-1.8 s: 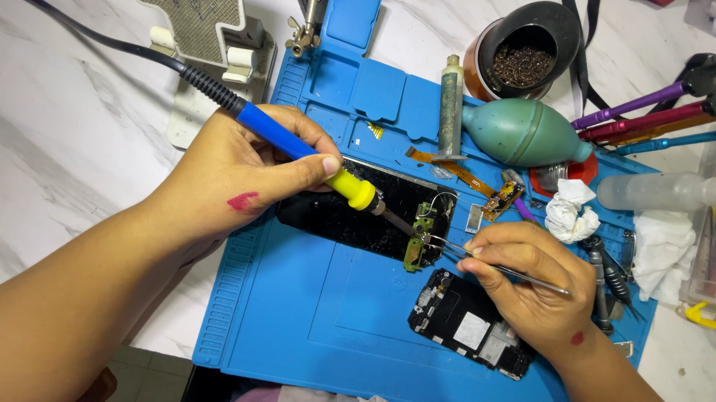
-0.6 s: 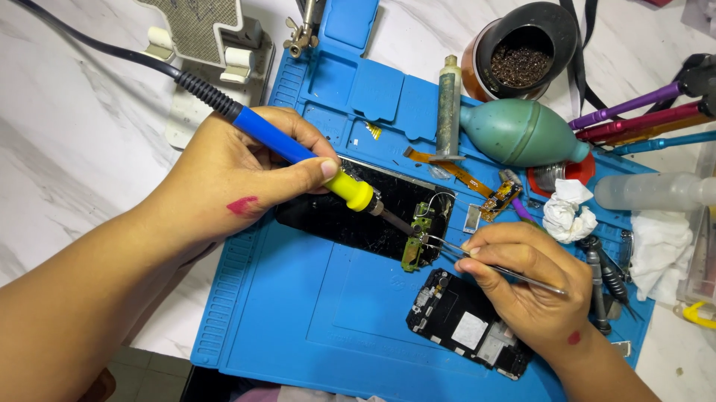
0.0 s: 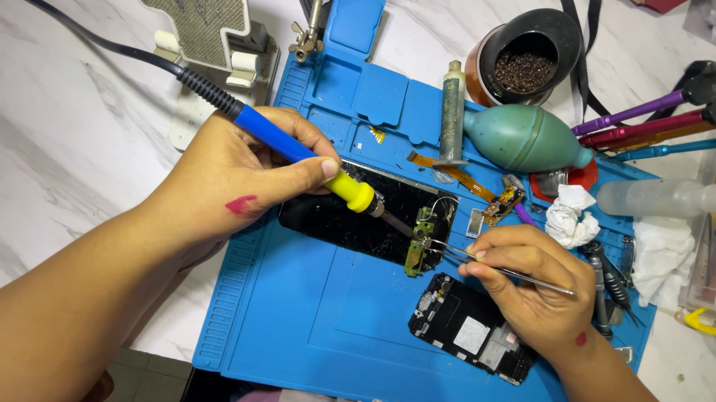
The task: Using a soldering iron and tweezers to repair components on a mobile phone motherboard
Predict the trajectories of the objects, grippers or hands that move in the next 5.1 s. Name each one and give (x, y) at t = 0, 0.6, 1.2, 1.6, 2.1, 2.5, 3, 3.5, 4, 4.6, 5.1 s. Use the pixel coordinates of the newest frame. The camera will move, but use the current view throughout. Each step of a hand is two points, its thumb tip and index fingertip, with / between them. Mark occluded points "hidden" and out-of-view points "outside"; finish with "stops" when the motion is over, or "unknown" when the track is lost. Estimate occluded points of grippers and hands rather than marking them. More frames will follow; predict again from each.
blue and yellow soldering iron: (285, 144) (289, 163) (290, 177) (294, 204) (290, 193) (293, 196) (292, 195) (288, 195) stops
metal tweezers: (503, 269) (506, 276) (500, 283) (493, 295) (495, 294) (493, 295) (492, 294) (493, 296) (494, 293) (503, 277) (500, 286)
left hand: (337, 167)/(336, 167) (341, 184)/(340, 185) (343, 195)/(342, 194) (349, 215)/(346, 214) (348, 209)/(345, 205) stops
right hand: (469, 269)/(477, 263) (477, 276)/(480, 263) (475, 279)/(473, 269) (458, 287)/(463, 278) (462, 285)/(468, 276) (460, 286)/(468, 278) (461, 289)/(470, 278) (461, 290)/(470, 277) (462, 288)/(471, 278) (471, 277)/(478, 264) (466, 283)/(477, 274)

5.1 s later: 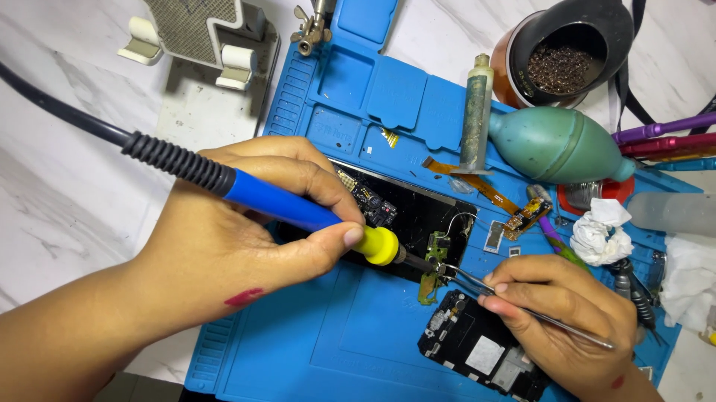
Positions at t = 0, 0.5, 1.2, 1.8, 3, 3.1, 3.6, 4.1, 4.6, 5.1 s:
blue and yellow soldering iron: (291, 208) (294, 207) (294, 206) (293, 206) (297, 172) (295, 168) (296, 158) stops
left hand: (361, 227)/(356, 226) (362, 227)/(357, 226) (360, 227)/(355, 225) (362, 225)/(357, 224) (356, 198)/(356, 198) (356, 194)/(355, 194) (353, 189)/(349, 184) stops

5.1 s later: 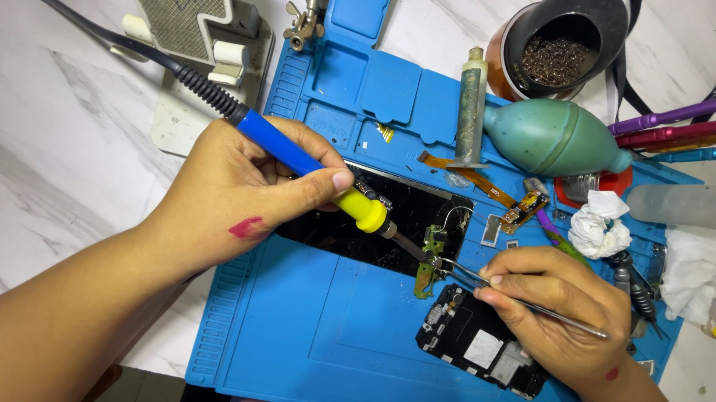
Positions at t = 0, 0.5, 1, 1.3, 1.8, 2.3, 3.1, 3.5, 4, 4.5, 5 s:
left hand: (348, 181)/(347, 178) (349, 181)/(347, 178) (350, 183)/(346, 179) (349, 183)/(346, 180) (350, 183)/(346, 179) (350, 183)/(346, 179) (350, 184)/(349, 183) (351, 185)/(347, 179) (352, 188)/(351, 190) (350, 186)/(350, 186) (354, 192)/(351, 194)

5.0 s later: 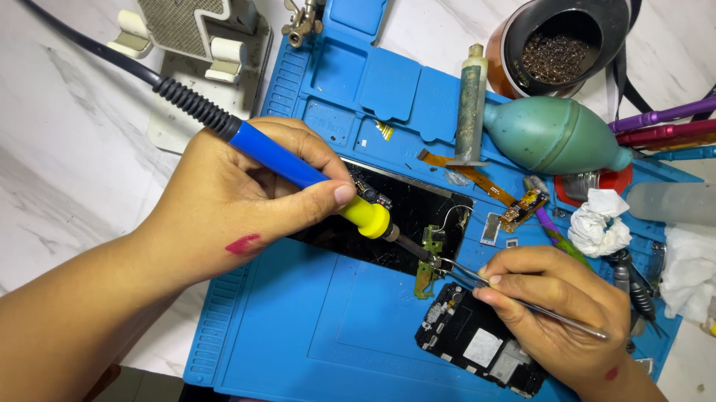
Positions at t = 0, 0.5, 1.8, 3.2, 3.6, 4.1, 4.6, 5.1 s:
blue and yellow soldering iron: (286, 164) (283, 158) (283, 165) (285, 174) (283, 172) (286, 179) (285, 178) (289, 149)
left hand: (352, 189)/(350, 192) (349, 187)/(346, 186) (352, 195)/(348, 194) (353, 201)/(348, 200) (351, 199)/(347, 198) (354, 204)/(349, 203) (354, 206)/(350, 202) (349, 182)/(345, 179)

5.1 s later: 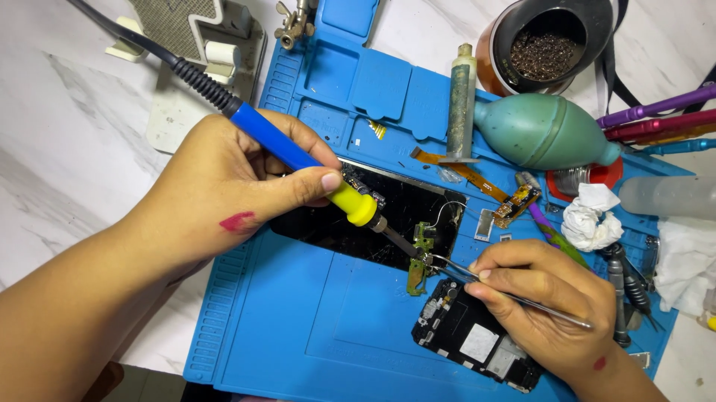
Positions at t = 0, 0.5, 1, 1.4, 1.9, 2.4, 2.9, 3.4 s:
blue and yellow soldering iron: (282, 147) (279, 148) (277, 151) (277, 155) (273, 154) (278, 156) (267, 152) (275, 209)
left hand: (340, 179)/(337, 176) (337, 177)/(336, 174) (339, 181)/(335, 177) (341, 184)/(334, 182) (339, 184)/(335, 184) (341, 184)/(336, 184) (336, 181)/(331, 181) (352, 232)/(344, 220)

